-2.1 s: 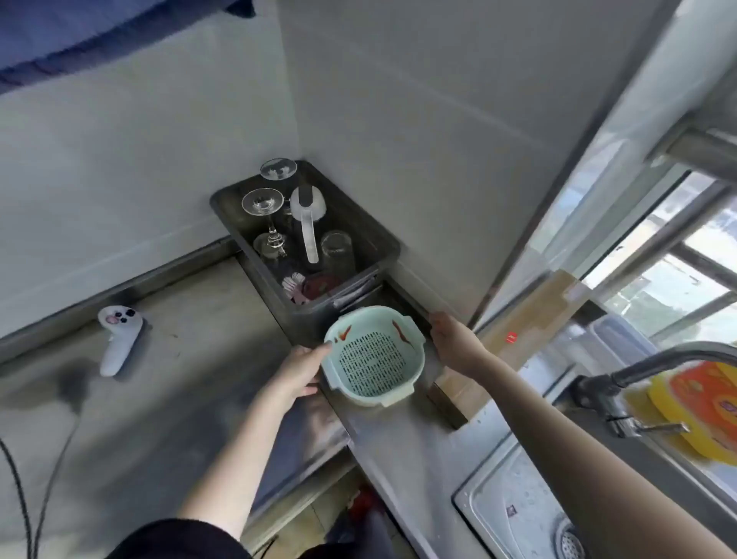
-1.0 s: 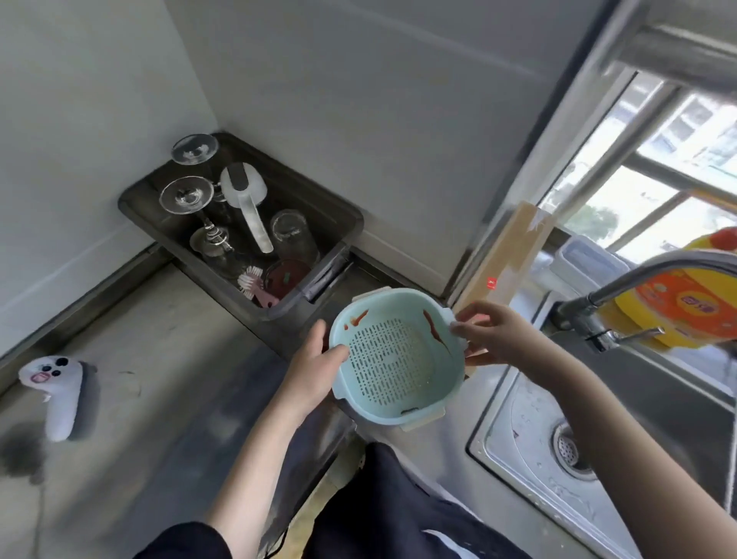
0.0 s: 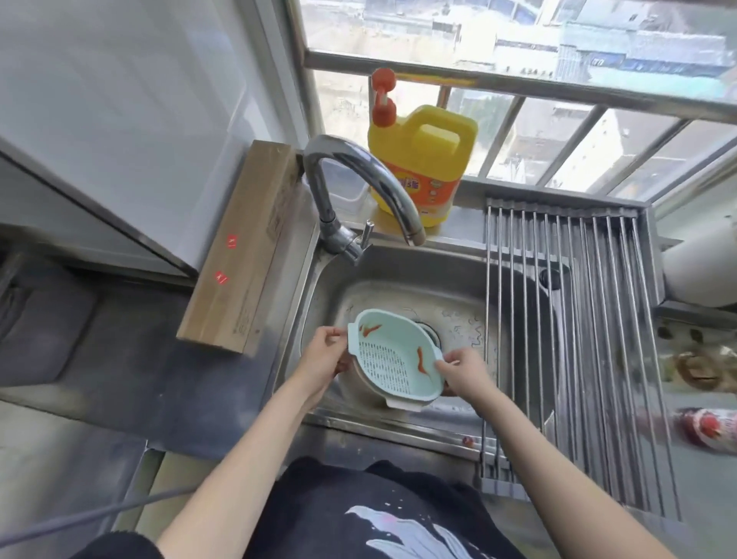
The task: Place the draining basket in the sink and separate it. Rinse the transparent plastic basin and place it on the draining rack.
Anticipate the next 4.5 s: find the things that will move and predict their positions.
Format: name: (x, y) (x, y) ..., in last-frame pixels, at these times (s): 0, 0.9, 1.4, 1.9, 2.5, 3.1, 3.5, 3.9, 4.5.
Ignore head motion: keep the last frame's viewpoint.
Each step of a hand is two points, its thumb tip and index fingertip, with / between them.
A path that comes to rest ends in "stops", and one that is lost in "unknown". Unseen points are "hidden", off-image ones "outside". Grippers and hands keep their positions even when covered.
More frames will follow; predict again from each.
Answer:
mint green draining basket: (395, 356) (375, 325) (380, 325) (399, 323) (398, 307) (454, 314) (481, 314) (476, 310) (476, 310)
cream draining basket: (402, 402) (373, 396) (368, 396) (376, 384) (374, 337) (374, 332) (376, 334) (392, 331) (489, 355)
transparent plastic basin: (364, 390) (351, 377) (345, 370) (361, 355) (359, 325) stops
left hand: (352, 332)/(349, 336) (330, 338)/(336, 349) (330, 339)/(341, 347) (334, 343)/(338, 353) (371, 322)/(365, 344) (343, 325)/(347, 342) (349, 321)/(351, 337) (368, 316)/(362, 333) (450, 363)/(449, 370)
right hand: (438, 364)/(436, 375) (413, 362)/(418, 374) (417, 353)/(422, 367) (430, 360)/(427, 367) (419, 368)/(413, 361) (450, 360)/(448, 347) (466, 356)/(463, 355) (440, 377)/(445, 377) (441, 400)/(439, 389)

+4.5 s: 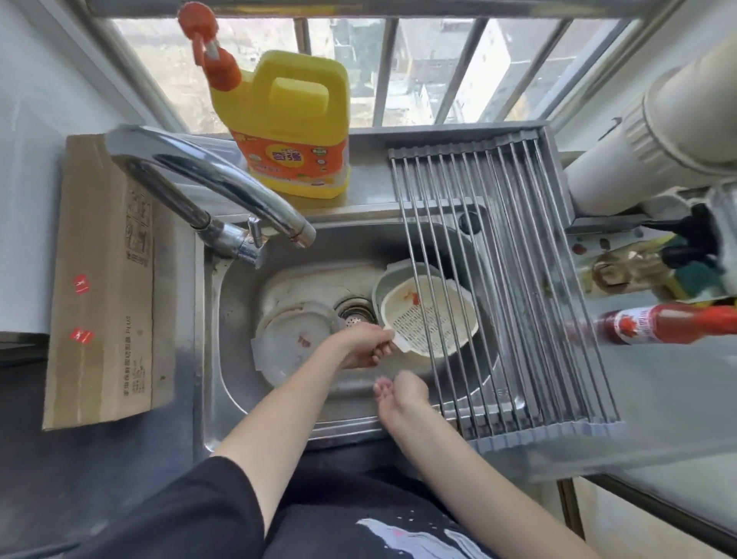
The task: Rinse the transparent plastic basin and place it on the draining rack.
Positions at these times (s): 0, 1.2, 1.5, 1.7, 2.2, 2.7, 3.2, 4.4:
cream draining basket: (430, 316) (423, 301) stops
transparent plastic basin: (299, 343) (295, 340) (305, 333) (294, 331) (291, 319) (283, 346) (282, 172) (253, 348)
left hand: (393, 337)/(394, 346) (287, 359)/(248, 356) (287, 349)/(287, 359) (290, 344)/(287, 350) (281, 340)/(289, 341) (264, 337)/(256, 343) (220, 189)/(237, 191) (240, 340)/(220, 349)
right hand: (393, 380)/(388, 369) (369, 368)/(361, 363) (370, 347)/(364, 343) (364, 312)/(354, 304) (282, 215)/(274, 191) (255, 137)/(273, 161) outside (277, 204)/(283, 209)

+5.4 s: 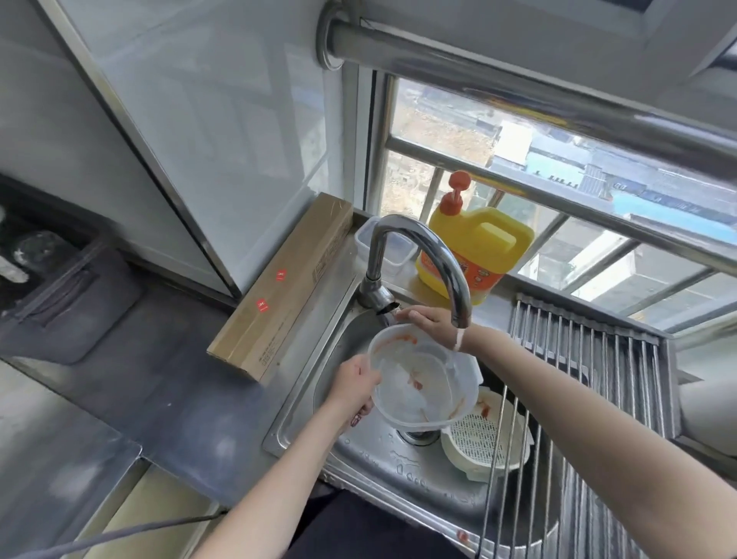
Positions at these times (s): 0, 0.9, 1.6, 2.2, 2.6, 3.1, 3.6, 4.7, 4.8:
transparent plastic basin: (421, 377) (438, 388) (450, 398) (447, 399) (438, 404) (431, 389) (427, 367) (437, 396) (436, 392)
left hand: (374, 377)/(373, 375) (398, 380)/(397, 383) (406, 394)/(413, 388) (400, 398)/(403, 392) (395, 399)/(389, 395) (387, 384)/(382, 386) (387, 367)/(388, 374) (394, 412)/(397, 398) (395, 411)/(398, 398)
right hand: (404, 313)/(394, 319) (486, 373)/(492, 357) (434, 409)/(428, 364) (440, 415)/(428, 369) (431, 412)/(416, 373) (431, 405)/(433, 361) (420, 398)/(428, 408) (435, 374)/(423, 376) (442, 366)/(432, 363)

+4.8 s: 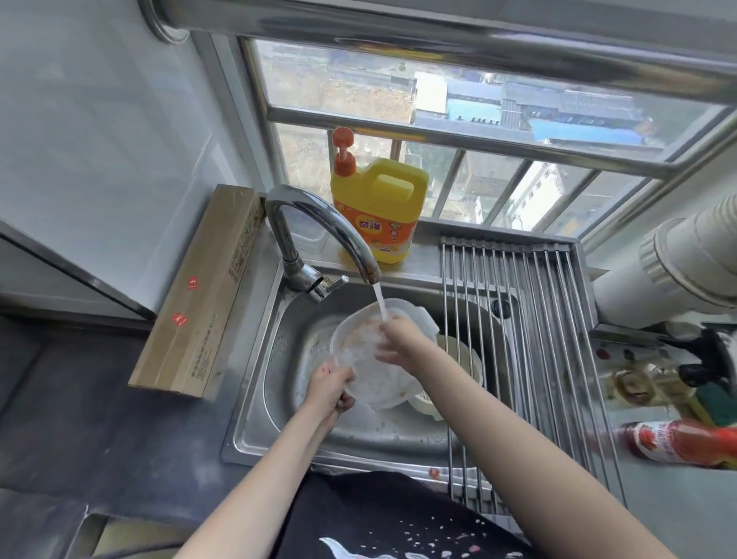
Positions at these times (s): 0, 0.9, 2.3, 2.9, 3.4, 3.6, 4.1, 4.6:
transparent plastic basin: (382, 353) (377, 343) (371, 340) (373, 371) (396, 378) (375, 362) (370, 340) (372, 339)
left hand: (348, 382)/(347, 369) (338, 363)/(344, 352) (326, 345)/(321, 349) (337, 385)/(327, 367) unknown
right hand: (382, 326)/(373, 326) (392, 355)/(388, 360) (401, 371)/(376, 366) (409, 328)/(413, 338) (407, 330)/(414, 327) (407, 329)/(416, 346) (422, 341)/(402, 314) (414, 321)/(421, 321)

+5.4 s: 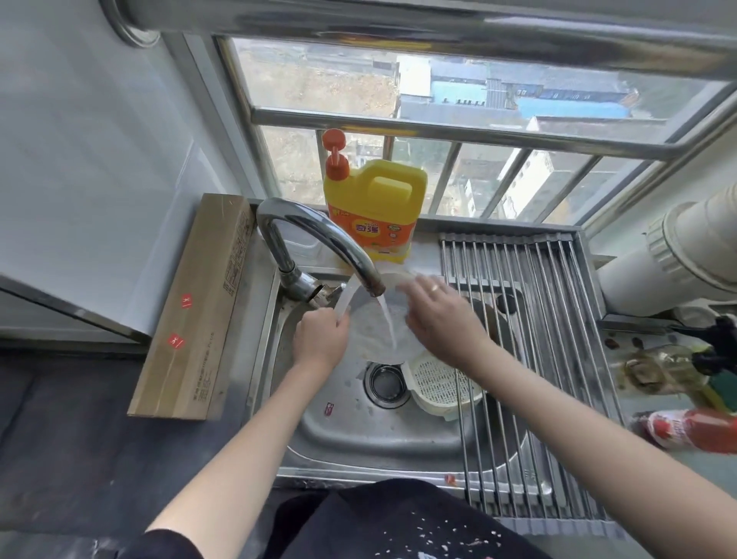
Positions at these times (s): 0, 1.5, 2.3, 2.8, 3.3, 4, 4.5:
transparent plastic basin: (386, 318) (400, 304) (390, 360) (383, 382) (362, 353) (349, 357) (363, 364)
left hand: (344, 304)/(333, 333) (365, 324)/(366, 352) (342, 373)/(339, 373) (336, 380)/(330, 370) (328, 376)/(328, 392) (309, 364)/(300, 373) (319, 334)/(316, 343)
right hand: (412, 307)/(401, 286) (412, 394)/(398, 377) (405, 404)/(425, 405) (410, 356)/(416, 331) (405, 331)/(416, 349) (385, 395)/(352, 375) (405, 388)/(396, 385)

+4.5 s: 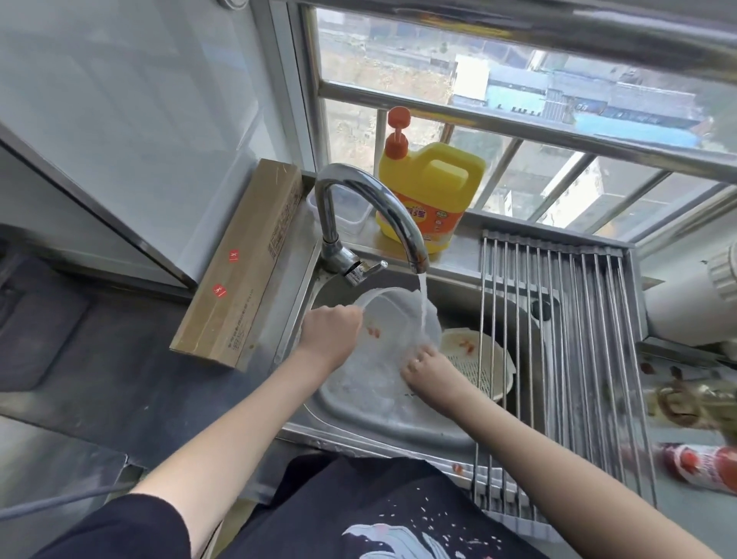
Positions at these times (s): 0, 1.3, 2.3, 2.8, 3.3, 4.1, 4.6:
transparent plastic basin: (389, 343) (400, 330) (395, 339) (399, 329) (406, 323) (425, 346) (428, 342)
left hand: (352, 306)/(347, 315) (380, 355)/(369, 376) (356, 326)/(348, 343) (361, 340)/(363, 351) (373, 290)/(362, 300) (376, 351)/(371, 340) (384, 310)/(388, 349)
right hand: (426, 375)/(416, 371) (405, 419)/(401, 402) (414, 353)/(415, 336) (452, 315)/(451, 308) (435, 343)/(439, 344) (468, 300)/(476, 333) (473, 299)/(450, 323)

